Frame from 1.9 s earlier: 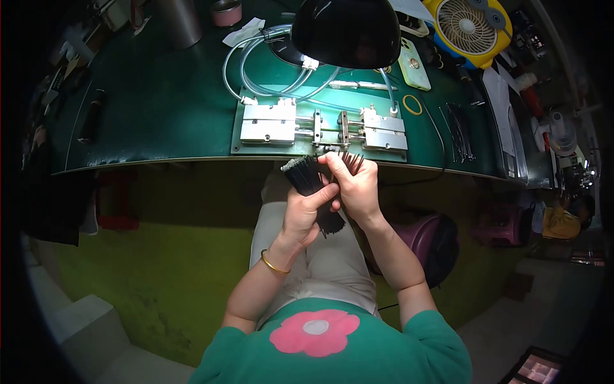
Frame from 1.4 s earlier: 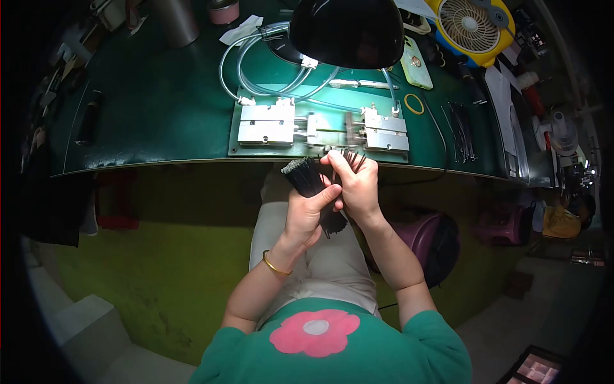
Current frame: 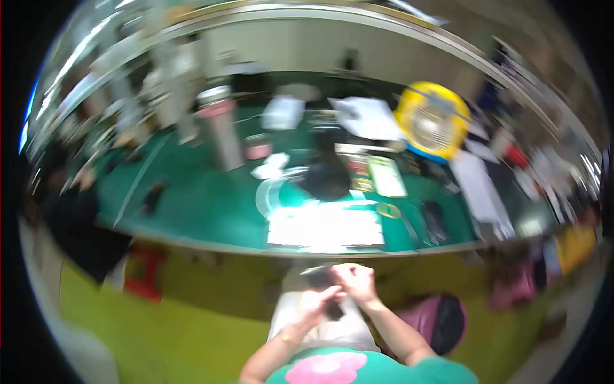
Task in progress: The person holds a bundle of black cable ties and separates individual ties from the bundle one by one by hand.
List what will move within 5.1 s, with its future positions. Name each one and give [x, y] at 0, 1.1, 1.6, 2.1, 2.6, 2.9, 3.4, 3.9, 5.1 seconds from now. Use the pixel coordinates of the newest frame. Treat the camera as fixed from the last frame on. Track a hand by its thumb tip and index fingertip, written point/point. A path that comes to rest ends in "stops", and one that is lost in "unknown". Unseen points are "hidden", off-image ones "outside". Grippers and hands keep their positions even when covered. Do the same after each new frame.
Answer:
bundle of black cable ties: [325, 291] [316, 281] [321, 276] stops
left hand: [336, 288]/[338, 286] [328, 279]/[329, 271] [329, 274]/[330, 269] [330, 272]/[329, 269] [329, 274]/[330, 269] [327, 273]/[327, 269] [327, 270]/[328, 265] stops
right hand: [337, 268]/[336, 271] [324, 256]/[320, 262] [327, 254]/[323, 260] [329, 249]/[324, 255] [329, 249]/[324, 258] [326, 252]/[321, 260] [329, 249]/[324, 257] stops

